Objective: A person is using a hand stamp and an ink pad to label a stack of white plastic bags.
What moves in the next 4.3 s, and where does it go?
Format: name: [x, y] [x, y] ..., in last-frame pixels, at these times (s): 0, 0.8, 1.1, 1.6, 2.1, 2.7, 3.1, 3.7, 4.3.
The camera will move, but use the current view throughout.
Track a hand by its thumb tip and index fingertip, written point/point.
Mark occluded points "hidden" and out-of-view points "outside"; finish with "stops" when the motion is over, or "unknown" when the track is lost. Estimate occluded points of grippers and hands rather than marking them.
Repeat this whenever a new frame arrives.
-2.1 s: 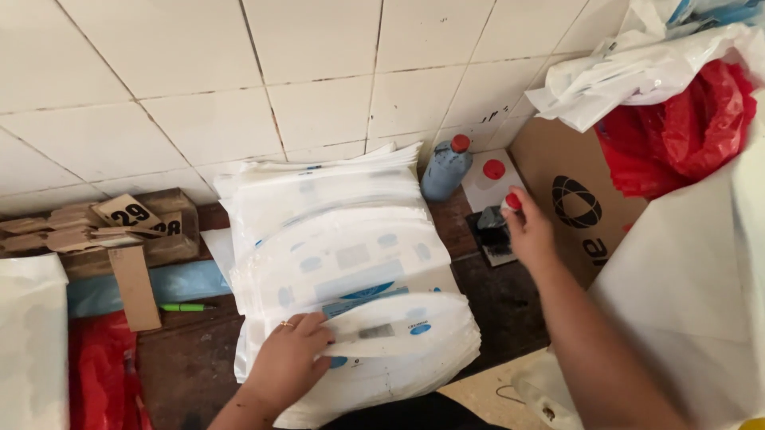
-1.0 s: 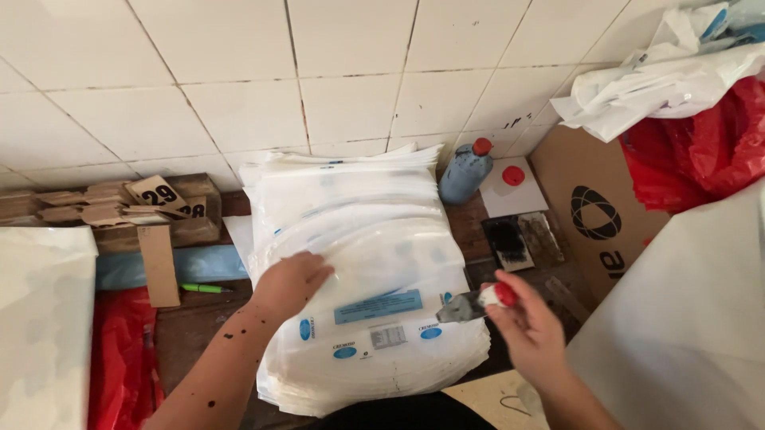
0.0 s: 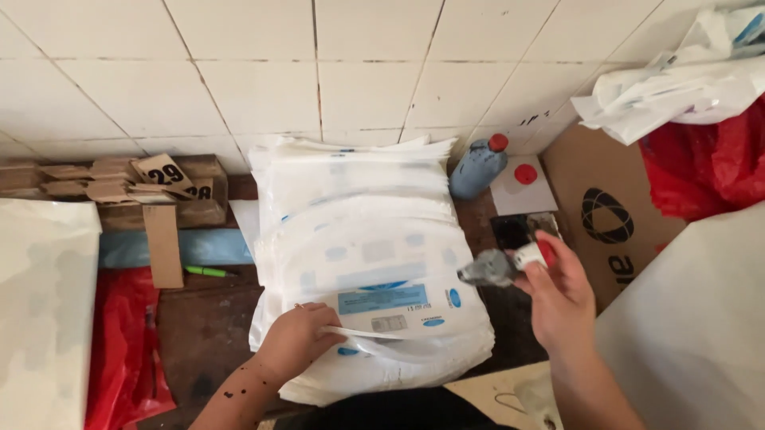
hand stamp with red knob: [507, 263] [428, 298] [479, 271] [508, 308] [510, 309] [439, 312] [475, 254] [528, 219] [534, 232]
white printed plastic bag: [382, 331] [378, 271] hidden hidden hidden hidden hidden hidden hidden
white printed plastic bag: hidden [385, 331] [385, 331] [385, 331] [384, 329] [382, 261] hidden hidden hidden
white printed plastic bag: hidden hidden hidden hidden hidden [385, 333] [385, 333] [392, 323] [383, 255]
left hand: [341, 339]/[336, 336] [353, 315]/[357, 278] [344, 353]/[353, 347] [343, 381]/[353, 345] [344, 337]/[337, 325] [321, 266]/[317, 255] [337, 366]/[347, 348] [351, 335]/[323, 331] [329, 281]/[333, 267]
right hand: [528, 269]/[536, 238] [426, 306]/[425, 280] [493, 276]/[501, 244] [527, 314]/[535, 280] [532, 318]/[542, 282] [442, 326]/[446, 301] [492, 251]/[498, 227] [535, 222]/[544, 200] [544, 239]/[563, 215]

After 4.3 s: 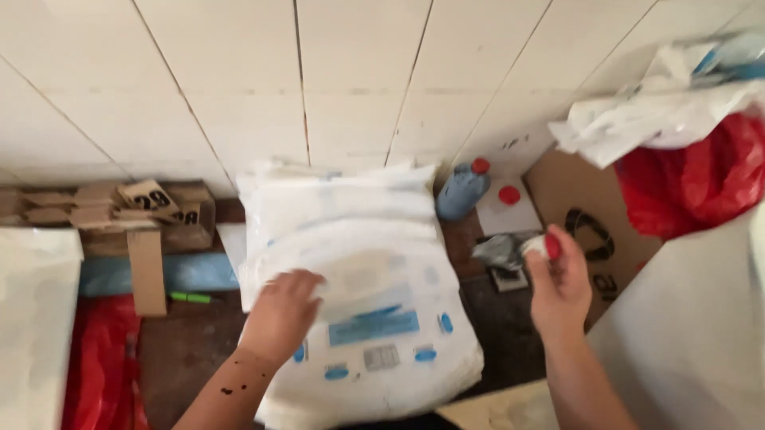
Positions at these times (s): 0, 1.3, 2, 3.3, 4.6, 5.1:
hand stamp with red knob: [518, 250] [414, 334] [518, 234] [417, 331] [445, 349] [449, 294]
white printed plastic bag: hidden hidden hidden [376, 357] [382, 308] hidden
left hand: [316, 302]/[321, 287] [331, 368]/[335, 347] [324, 364]/[333, 351] [318, 385]/[327, 355] [321, 320]/[299, 329] [326, 405]/[333, 377]
right hand: [527, 257]/[544, 232] [415, 346]/[419, 319] [527, 235]/[532, 215] [418, 339]/[420, 312] [452, 360]/[457, 327] [458, 295]/[462, 268]

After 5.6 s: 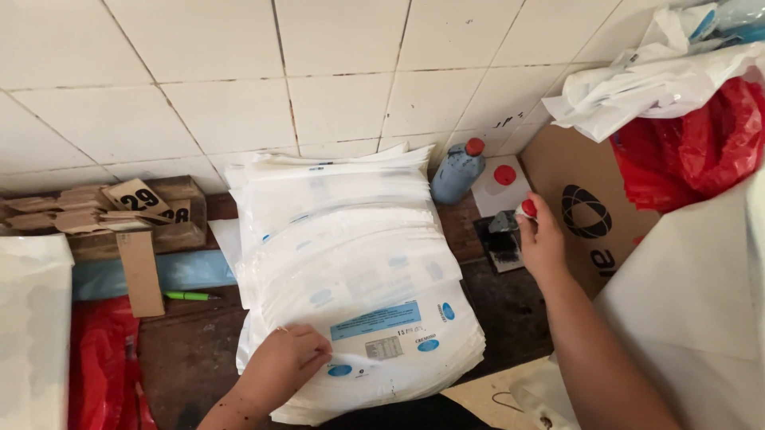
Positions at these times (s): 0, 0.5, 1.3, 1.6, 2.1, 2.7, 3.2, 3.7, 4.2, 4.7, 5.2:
hand stamp with red knob: [514, 216] [512, 210] [454, 284] [495, 302] [445, 331] [499, 240] [510, 216] [521, 209] [416, 333] [479, 287] [459, 324]
white printed plastic bag: [380, 343] [370, 262] hidden hidden hidden hidden hidden hidden hidden hidden hidden
white printed plastic bag: hidden [379, 344] [378, 347] [375, 347] [372, 279] hidden hidden hidden hidden hidden hidden
white printed plastic bag: hidden hidden hidden hidden [378, 353] [381, 347] [384, 342] [381, 278] [371, 271] hidden hidden
white printed plastic bag: hidden hidden hidden hidden hidden hidden hidden [380, 352] [380, 352] [378, 349] [364, 292]
left hand: [328, 352]/[326, 356] [303, 294]/[288, 272] [324, 363]/[322, 365] [328, 361]/[309, 357] [302, 306]/[300, 295] [335, 370]/[334, 369] [347, 364]/[319, 354] [319, 295]/[311, 302] [333, 286]/[331, 269] [319, 355]/[319, 362] [328, 320]/[313, 304]
right hand: [523, 218]/[528, 195] [518, 214]/[526, 191] [465, 286]/[470, 257] [514, 311]/[522, 276] [453, 341]/[454, 312] [506, 247]/[516, 221] [518, 220]/[524, 199] [527, 212]/[537, 192] [416, 338]/[419, 312] [497, 291]/[504, 261] [471, 334]/[479, 298]

